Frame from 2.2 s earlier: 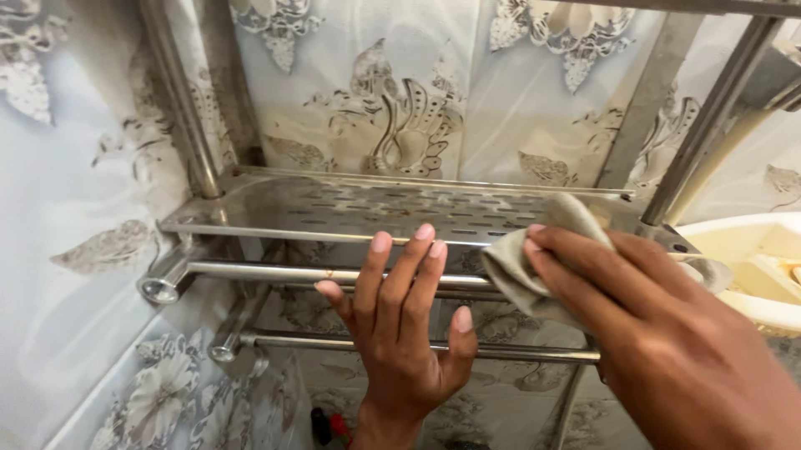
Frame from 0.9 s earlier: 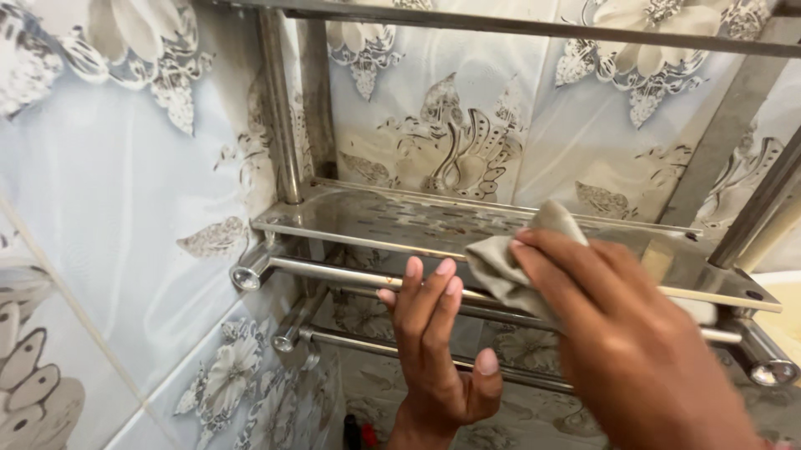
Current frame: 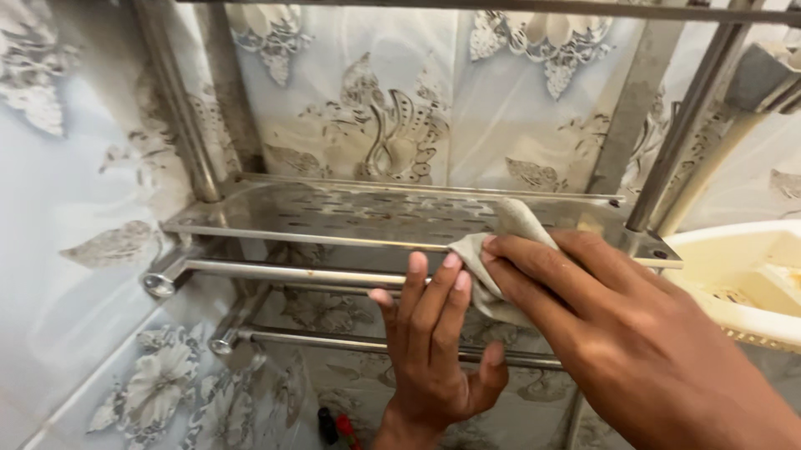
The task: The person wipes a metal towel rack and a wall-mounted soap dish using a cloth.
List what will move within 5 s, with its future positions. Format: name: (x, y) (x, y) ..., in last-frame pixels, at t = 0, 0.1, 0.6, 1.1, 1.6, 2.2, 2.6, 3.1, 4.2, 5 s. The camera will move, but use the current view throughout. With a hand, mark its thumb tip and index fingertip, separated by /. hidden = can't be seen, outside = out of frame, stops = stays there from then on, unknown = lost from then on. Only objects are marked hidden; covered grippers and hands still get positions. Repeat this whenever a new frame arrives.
grey-beige cleaning cloth: (507, 256) (528, 258) (695, 254) (678, 259) (677, 277) (582, 258) (541, 248) (492, 316) outside outside
left hand: (496, 340)/(460, 281) (513, 340)/(483, 282) (566, 329)/(563, 275) (582, 323)/(562, 268) (557, 325)/(541, 279) (494, 323)/(479, 283) (478, 323)/(457, 283) (437, 380)/(403, 336) outside outside
right hand: (566, 316)/(508, 254) (590, 314)/(531, 256) (712, 252)/(657, 219) (681, 302)/(654, 233) (694, 292)/(642, 266) (640, 307)/(589, 253) (584, 285)/(536, 237) (493, 386)/(468, 331) outside outside

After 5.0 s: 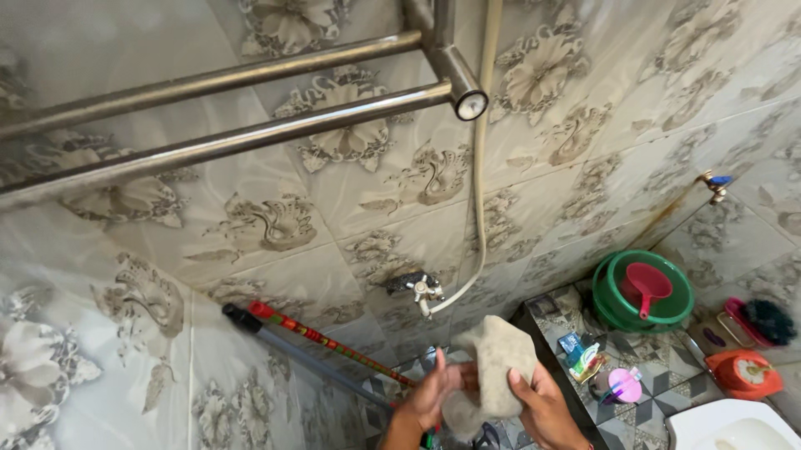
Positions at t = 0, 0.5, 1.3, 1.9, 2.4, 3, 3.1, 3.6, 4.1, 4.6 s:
grey-beige cleaning cloth: (496, 373) (493, 391) (487, 404) (501, 379) (519, 410) (520, 430) (519, 437) (573, 445) (667, 414) outside
left hand: (438, 346)/(490, 361) (466, 375)/(472, 353) (474, 371)/(474, 359) (473, 368)/(473, 344) (507, 399)/(511, 369) (501, 405)/(496, 382) (500, 409)/(488, 384) (547, 404)/(549, 407) (652, 378)/(650, 370) outside
right hand: (514, 372)/(501, 349) (527, 380)/(525, 353) (500, 401)/(479, 397) (517, 378)/(517, 347) (563, 416)/(517, 383) (554, 420)/(520, 412) (554, 428)/(522, 418) (599, 449)/(581, 436) (687, 426)/(672, 410) outside

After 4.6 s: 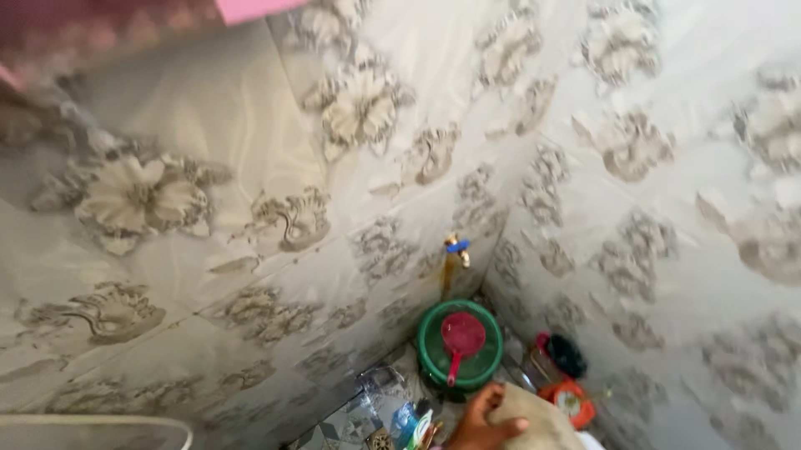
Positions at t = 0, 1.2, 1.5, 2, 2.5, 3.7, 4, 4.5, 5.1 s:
grey-beige cleaning cloth: (532, 423) (578, 284) (551, 231) (464, 41) (318, 85) (339, 64) (326, 52) (330, 38) (320, 41)
left hand: (520, 418)/(506, 382) (549, 285)/(534, 282) (524, 263)/(507, 256) (423, 195)/(394, 171) (330, 157)/(258, 108) (335, 174)/(270, 143) (363, 159)/(271, 141) (338, 171)/(274, 130) (352, 172)/(268, 139)
right hand: (524, 395)/(526, 380) (575, 283)/(552, 259) (552, 233)/(529, 213) (447, 85)/(447, 53) (315, 124)/(292, 70) (335, 101)/(325, 21) (343, 97)/outside (390, 56)/outside (380, 53)/outside

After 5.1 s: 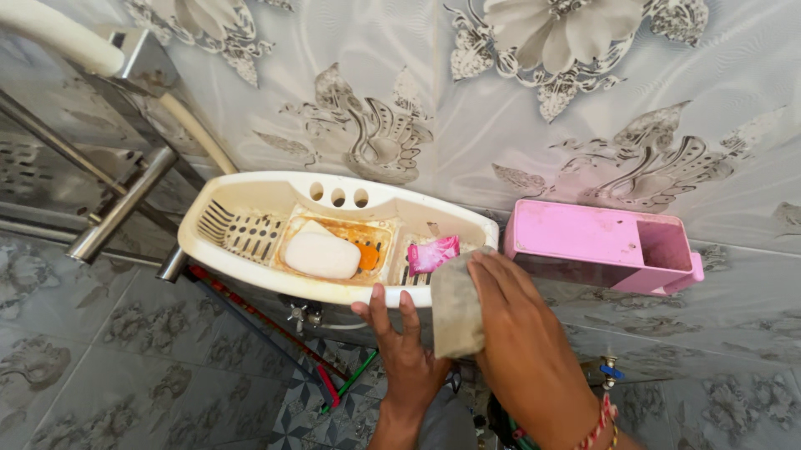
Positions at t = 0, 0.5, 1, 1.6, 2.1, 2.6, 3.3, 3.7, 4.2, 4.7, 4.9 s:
grey-beige cleaning cloth: (461, 302) (487, 346) (477, 272) (491, 342) (457, 308) (459, 317) (435, 318) (459, 323) (445, 325) (429, 328) (448, 328)
left hand: (444, 326)/(404, 296) (438, 320)/(406, 298) (436, 318)/(402, 293) (434, 318)/(403, 295) (418, 324)/(402, 307) (410, 322)/(387, 302) (413, 321)/(386, 300) (405, 321)/(384, 301) (400, 320)/(381, 304) (412, 325)/(382, 307) (404, 323)/(381, 306)
right hand: (491, 331)/(475, 261) (502, 372)/(475, 306) (495, 271)/(474, 235) (495, 343)/(485, 297) (434, 319)/(442, 288) (452, 317)/(455, 292) (430, 319)/(426, 293) (453, 323)/(443, 301) (450, 326)/(429, 305) (433, 328)/(415, 307) (441, 331)/(435, 302)

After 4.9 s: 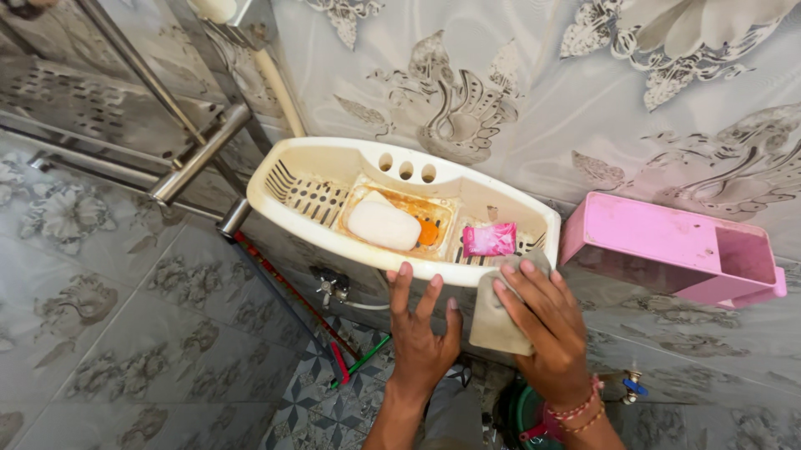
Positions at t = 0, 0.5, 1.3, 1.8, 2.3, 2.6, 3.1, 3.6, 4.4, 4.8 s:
grey-beige cleaning cloth: (506, 309) (504, 315) (508, 309) (489, 314) (477, 307) (454, 305) (454, 312) (455, 314) (491, 335) (457, 290)
left hand: (450, 303)/(437, 280) (454, 304)/(434, 279) (457, 306)/(434, 278) (445, 308)/(413, 279) (437, 308)/(410, 278) (444, 313)/(409, 281) (438, 315)/(407, 285) (435, 314)/(413, 281) (431, 305)/(409, 279) (432, 305)/(408, 280)
right hand: (496, 312)/(497, 281) (502, 315)/(493, 296) (498, 311)/(507, 284) (493, 320)/(473, 287) (492, 314)/(457, 281) (455, 312)/(429, 284) (460, 313)/(429, 286) (464, 315)/(435, 289) (482, 333)/(478, 287) (463, 297)/(445, 262)

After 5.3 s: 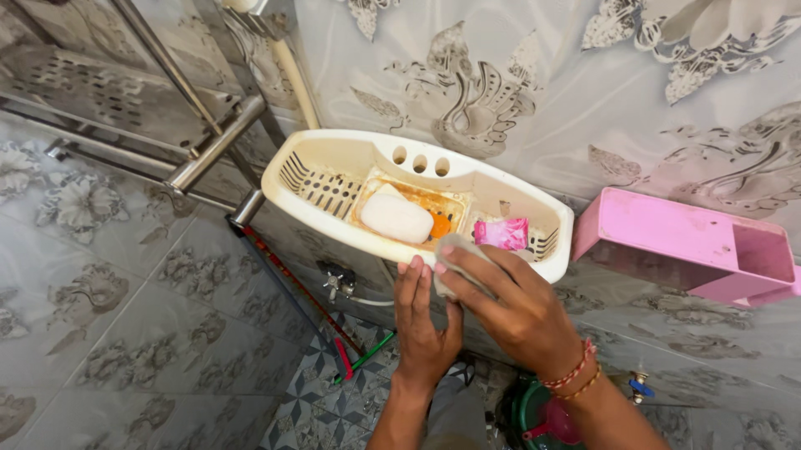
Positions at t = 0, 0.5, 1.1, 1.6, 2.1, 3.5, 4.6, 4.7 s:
grey-beige cleaning cloth: (461, 266) (469, 281) (482, 274) (505, 283) (499, 281) (435, 276) (421, 269) (432, 275)
left hand: (450, 300)/(424, 270) (450, 305)/(425, 271) (452, 302)/(424, 271) (453, 303)/(426, 273) (449, 304)/(424, 273) (433, 297)/(392, 263) (429, 289)/(380, 262) (431, 290)/(380, 262)
right hand: (471, 299)/(452, 267) (478, 297)/(454, 271) (488, 305)/(462, 272) (493, 293)/(481, 258) (498, 300)/(472, 284) (456, 304)/(420, 284) (448, 294)/(404, 275) (451, 293)/(411, 278)

